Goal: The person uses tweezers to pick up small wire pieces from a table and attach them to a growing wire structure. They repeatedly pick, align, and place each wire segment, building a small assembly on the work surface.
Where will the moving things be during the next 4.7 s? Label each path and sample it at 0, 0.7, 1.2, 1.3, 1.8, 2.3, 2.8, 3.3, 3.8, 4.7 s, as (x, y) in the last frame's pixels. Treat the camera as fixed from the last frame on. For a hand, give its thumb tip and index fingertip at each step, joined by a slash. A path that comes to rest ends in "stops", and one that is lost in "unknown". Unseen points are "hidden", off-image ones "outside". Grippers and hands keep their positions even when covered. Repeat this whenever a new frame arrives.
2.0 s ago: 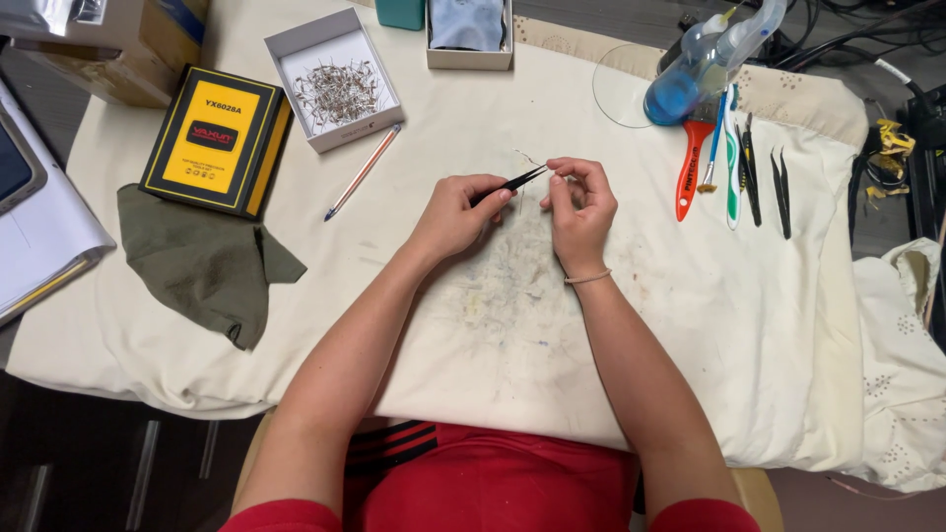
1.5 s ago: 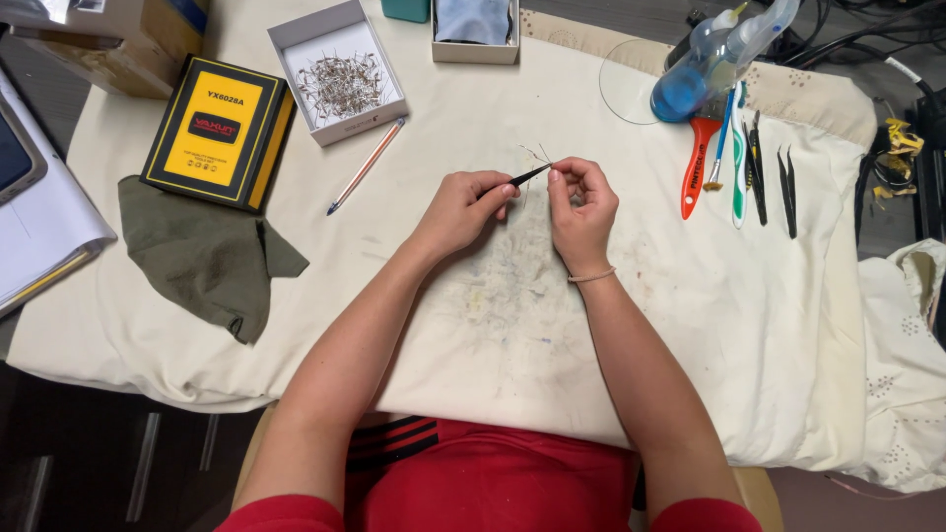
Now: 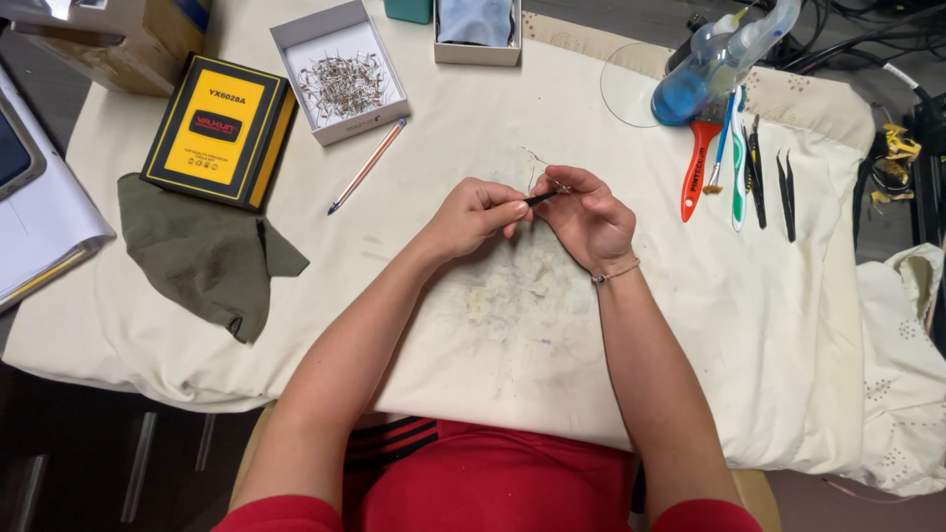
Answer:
black tweezers: (534, 201) (532, 199) (535, 197) (535, 197) (536, 200) (436, 113) (381, 123) (504, 165) (517, 181) (528, 195)
thin wire piece: hidden hidden hidden hidden hidden hidden hidden (543, 161) (546, 159) (558, 182)
left hand: (525, 207)/(535, 213) (528, 206)/(538, 209) (528, 205)/(540, 207) (527, 207)/(540, 208) (531, 208)/(543, 209) (434, 122)/(447, 126) (367, 100)/(385, 96) (501, 178)/(507, 176) (511, 193)/(518, 187) (522, 202)/(531, 206)
right hand: (585, 205)/(549, 169) (558, 211)/(541, 174) (549, 202)/(535, 179) (548, 198)/(534, 179) (539, 208)/(536, 187) (536, 204)/(540, 165) (560, 180)/(566, 152) (544, 178)/(546, 180) (558, 171)/(555, 171) (566, 193)/(552, 159)

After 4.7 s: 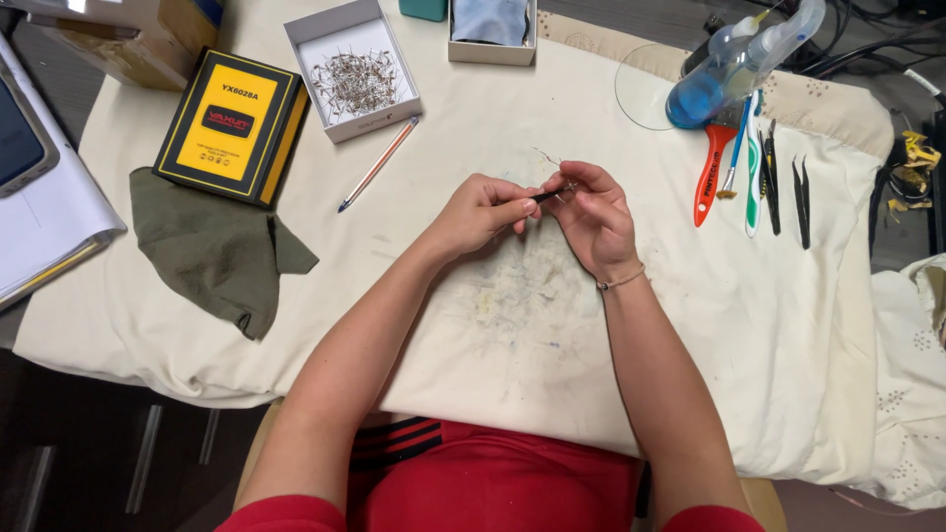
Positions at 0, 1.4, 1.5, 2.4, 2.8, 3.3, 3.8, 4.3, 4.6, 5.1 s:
black tweezers: (540, 198) (544, 201) (543, 200) (544, 201) (548, 207) (547, 206) (387, 106) (474, 131) (524, 176) (527, 180)
thin wire piece: (547, 157) (547, 157) (547, 157) (547, 157) (547, 157) (547, 157) (547, 157) (544, 169) (577, 149) (555, 153)
left hand: (533, 205)/(542, 210) (539, 208)/(551, 207) (539, 208)/(551, 207) (540, 209)/(549, 216) (544, 213)/(553, 221) (545, 213)/(552, 217) (382, 104)/(395, 101) (471, 138)/(484, 138) (525, 188)/(530, 183) (524, 191)/(531, 187)
right hand: (578, 198)/(565, 163) (576, 209)/(560, 169) (577, 208)/(560, 170) (572, 211)/(551, 185) (561, 214)/(555, 195) (567, 210)/(553, 192) (579, 176)/(574, 166) (553, 179)/(556, 177) (587, 162)/(586, 159) (564, 167)/(563, 160)

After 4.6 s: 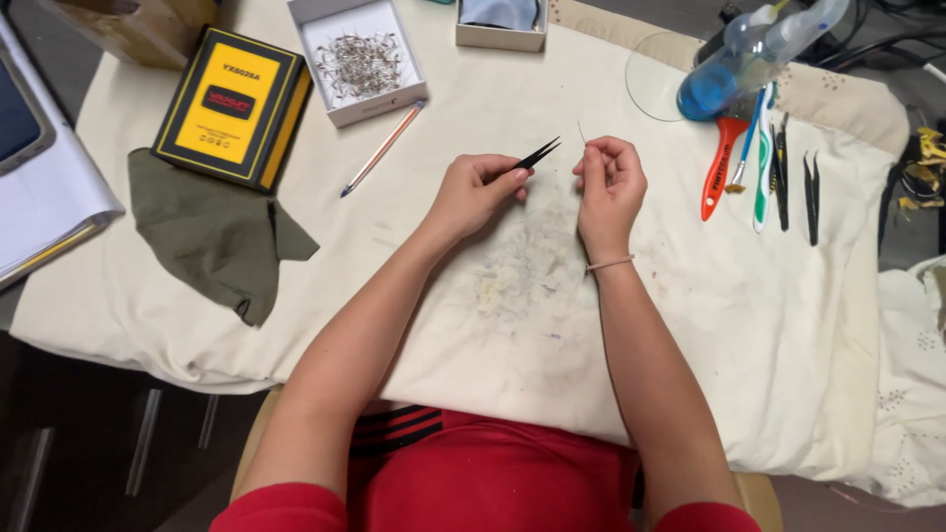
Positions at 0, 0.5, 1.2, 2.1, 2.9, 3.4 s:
black tweezers: (528, 161) (531, 165) (534, 168) (546, 182) (550, 183) (552, 189)
thin wire piece: (582, 134) (561, 138) (571, 135) (574, 166) stops
left hand: (528, 173)/(534, 169) (527, 176)/(534, 173) (531, 176)/(541, 180) (542, 191)/(550, 197) (544, 194)/(553, 198) (547, 199)/(557, 201)
right hand: (593, 148)/(592, 145) (569, 152)/(568, 146) (579, 156)/(576, 137) (575, 179)/(569, 151) (568, 184)/(573, 138) (565, 191)/(567, 149)

